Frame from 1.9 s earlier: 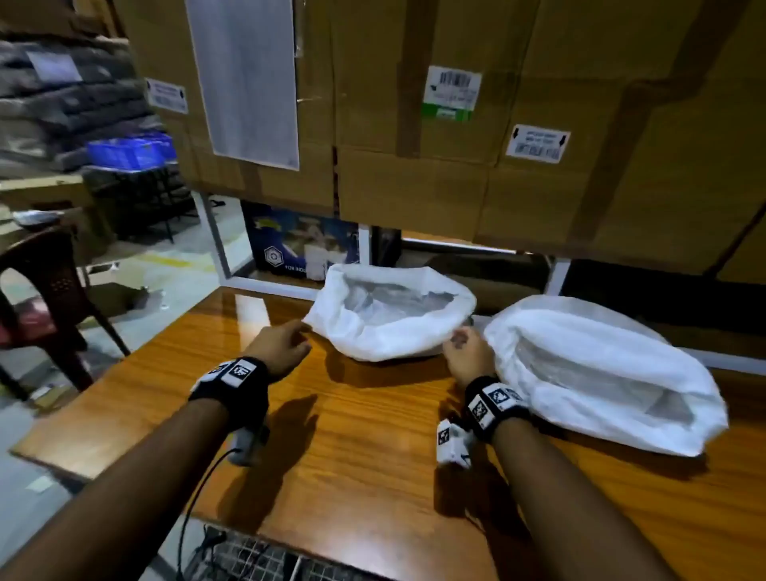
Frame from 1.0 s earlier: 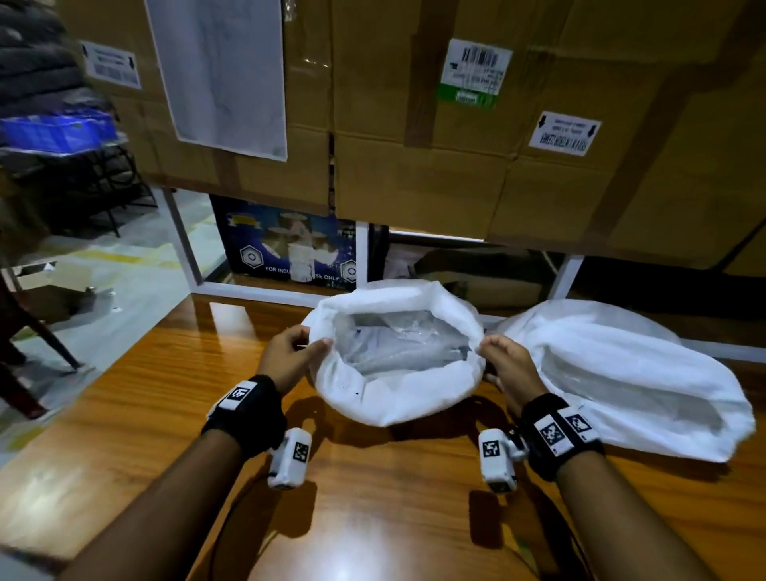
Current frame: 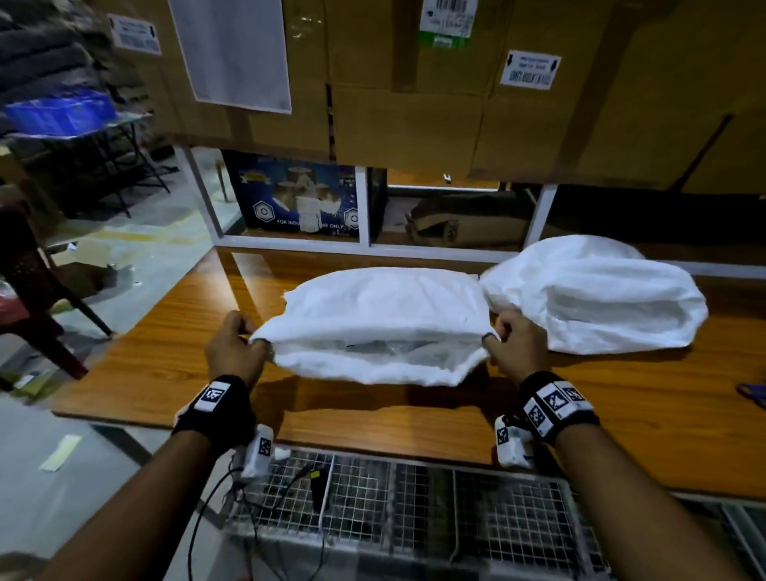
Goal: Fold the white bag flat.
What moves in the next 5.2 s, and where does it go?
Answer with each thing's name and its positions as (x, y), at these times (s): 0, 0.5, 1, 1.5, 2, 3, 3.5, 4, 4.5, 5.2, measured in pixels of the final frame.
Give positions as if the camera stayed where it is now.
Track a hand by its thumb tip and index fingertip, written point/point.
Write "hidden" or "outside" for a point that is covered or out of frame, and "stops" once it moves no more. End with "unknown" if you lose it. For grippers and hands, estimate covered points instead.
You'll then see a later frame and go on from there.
white woven bag: (381, 325) (369, 342) (369, 347) (377, 366) (373, 327) (366, 351) (369, 357) (373, 364) (372, 381) (360, 383)
left hand: (263, 340)/(255, 336) (274, 371)/(280, 361) (260, 374)/(252, 374) (294, 417)/(324, 394) (266, 355)/(269, 340) (234, 372)/(237, 361) (262, 404)/(256, 384) (239, 397)/(239, 387) (247, 463)/(247, 423) (213, 426)/(219, 422)
right hand: (489, 339)/(501, 341) (470, 368)/(472, 355) (477, 373)/(485, 379) (474, 413)/(435, 383) (475, 352)/(476, 350) (480, 388)/(473, 371) (470, 387)/(482, 389) (508, 393)/(507, 382) (492, 448)/(486, 425) (500, 428)/(516, 442)

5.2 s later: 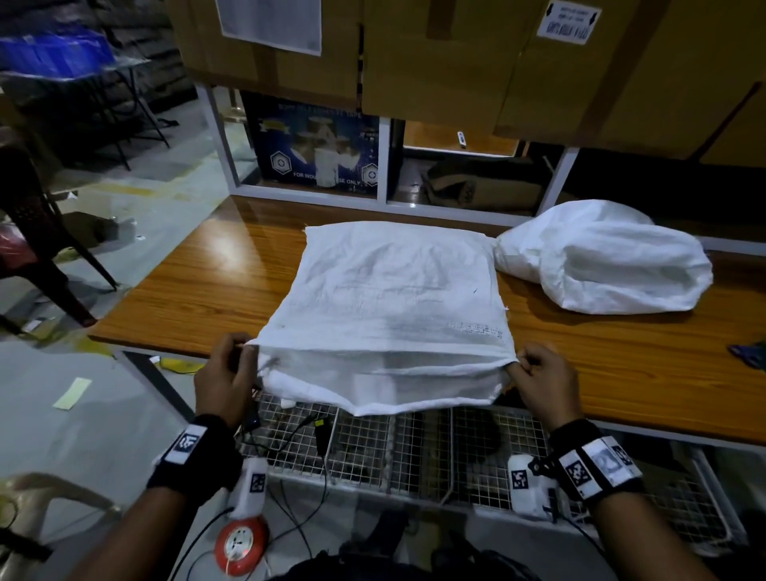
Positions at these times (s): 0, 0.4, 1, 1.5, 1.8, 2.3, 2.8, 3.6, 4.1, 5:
white woven bag: (389, 315) (388, 317) (385, 334) (390, 322) (394, 301) (400, 274) (399, 260) (397, 264) (405, 254) (406, 255)
left hand: (252, 346)/(256, 344) (261, 359)/(259, 343) (254, 419)/(263, 416) (352, 320)/(354, 288) (359, 289)/(356, 256) (368, 262)/(364, 235) (311, 303)/(312, 297) (294, 308)/(302, 298) (292, 291)/(289, 288) (282, 301)/(283, 295)
right hand: (512, 366)/(528, 375) (501, 374)/(514, 363) (509, 404)/(489, 390) (411, 341)/(418, 293) (412, 302)/(421, 262) (420, 274)/(423, 241) (494, 317)/(484, 300) (495, 331)/(494, 312) (502, 303)/(519, 307) (519, 318)/(524, 304)

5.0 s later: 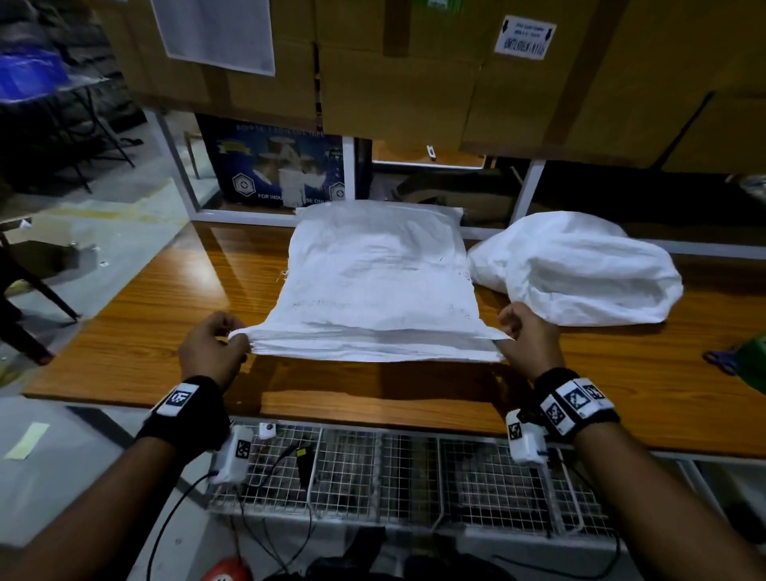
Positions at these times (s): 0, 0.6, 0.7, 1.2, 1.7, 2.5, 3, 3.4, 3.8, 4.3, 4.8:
white woven bag: (375, 283) (380, 317) (379, 319) (382, 323) (383, 321) (381, 325) (381, 317) (382, 319) (382, 319) (379, 334) (377, 326)
left hand: (243, 340)/(243, 335) (243, 445)/(256, 425) (231, 447)/(257, 426) (246, 403)/(255, 390) (260, 391)/(246, 409) (229, 442)/(265, 397) (246, 390)/(251, 385) (257, 378)/(253, 363) (263, 401)/(273, 377) (234, 437)/(267, 402) (245, 381)/(241, 370)
right hand: (497, 341)/(500, 327) (501, 451)/(484, 394) (505, 450)/(486, 381) (526, 430)/(509, 417) (500, 397)/(524, 408) (511, 441)/(492, 405) (521, 410)/(505, 396) (496, 386)/(519, 394) (508, 418)/(492, 392) (502, 451)/(495, 416) (509, 398)/(511, 388)

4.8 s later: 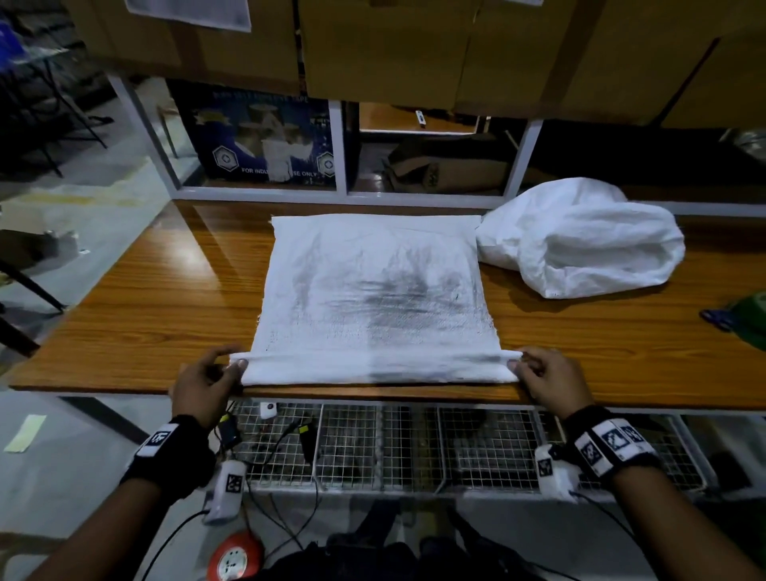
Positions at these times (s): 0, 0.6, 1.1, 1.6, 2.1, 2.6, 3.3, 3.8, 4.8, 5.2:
white woven bag: (376, 300) (377, 303) (379, 315) (384, 314) (382, 316) (384, 313) (386, 316) (383, 306) (385, 308) (379, 305)
left hand: (243, 361)/(238, 350) (257, 370)/(260, 365) (231, 396)/(251, 379) (254, 360)/(254, 358) (259, 386)/(270, 368) (250, 377)/(265, 368) (267, 406)/(268, 374) (374, 385)/(368, 343) (262, 365)/(227, 339) (391, 390)/(383, 350)
right hand: (511, 364)/(512, 354) (505, 375)/(491, 358) (527, 404)/(501, 377) (510, 369)/(521, 358) (513, 391)/(498, 367) (520, 385)/(509, 372) (435, 402)/(429, 352) (364, 395)/(376, 345) (418, 371)/(421, 340) (442, 369)/(440, 339)

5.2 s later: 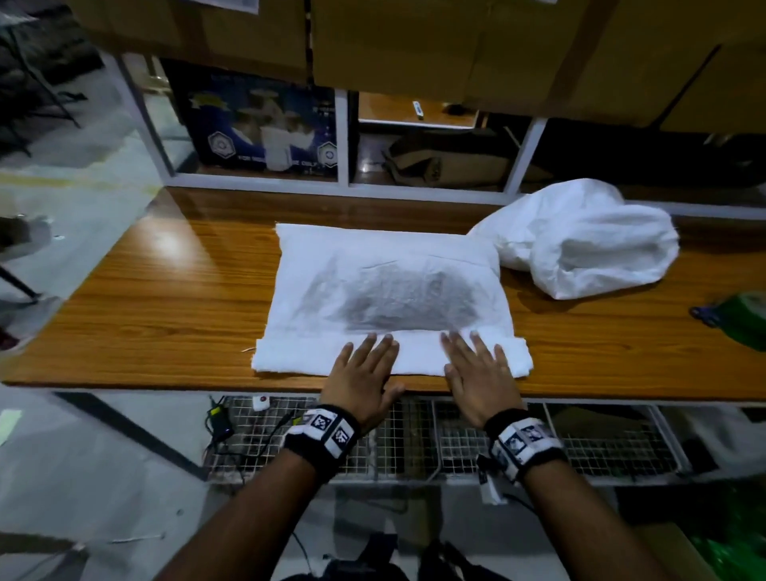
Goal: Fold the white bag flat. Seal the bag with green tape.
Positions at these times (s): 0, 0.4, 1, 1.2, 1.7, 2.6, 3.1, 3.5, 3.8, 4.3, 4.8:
white woven bag: (389, 301) (389, 302) (394, 303) (387, 304) (388, 305) (415, 294) (393, 308) stops
green tape roll: (743, 320) (743, 320) (743, 320) (743, 320) (743, 320) (677, 297) (436, 335) (409, 346) stops
left hand: (402, 385)/(393, 345) (405, 386)/(396, 345) (294, 339)/(255, 307) (421, 377)/(403, 337) (438, 379)/(415, 342) (461, 365)/(434, 328) (403, 381)/(387, 336) (394, 376)/(367, 355) (381, 365)/(378, 358) (377, 361)/(376, 351) (364, 352)/(365, 358)
right hand: (452, 364)/(448, 334) (445, 365)/(441, 320) (423, 360)/(419, 330) (426, 360)/(423, 329) (569, 343)/(568, 322) (672, 333)/(676, 311) (453, 371)/(444, 347) (429, 381)/(422, 360) (419, 378)/(415, 356) (412, 344)/(426, 353) (426, 349)/(427, 357)

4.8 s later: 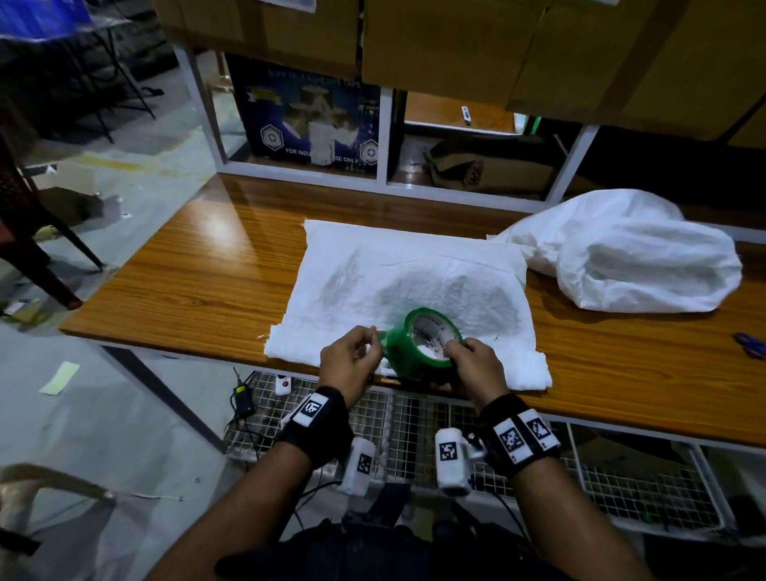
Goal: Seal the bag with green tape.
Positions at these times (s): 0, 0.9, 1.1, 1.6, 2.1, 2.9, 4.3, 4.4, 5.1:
green tape roll: (423, 344) (375, 312) (360, 317) (348, 326) (331, 323) (318, 322) (351, 321) (376, 326) (413, 333)
left hand: (379, 342)/(379, 348) (300, 313)/(314, 322) (305, 299)/(325, 325) (273, 316)/(271, 322) (237, 317)/(239, 329) (256, 324)/(235, 326) (301, 375)/(283, 330) (302, 375)/(283, 331) (334, 372)/(311, 327)
right hand: (442, 348)/(443, 357) (381, 333)/(381, 318) (375, 336)/(376, 311) (362, 343)/(367, 310) (349, 342)/(353, 294) (339, 345)/(320, 285) (371, 334)/(366, 296) (392, 334)/(389, 296) (438, 343)/(427, 299)

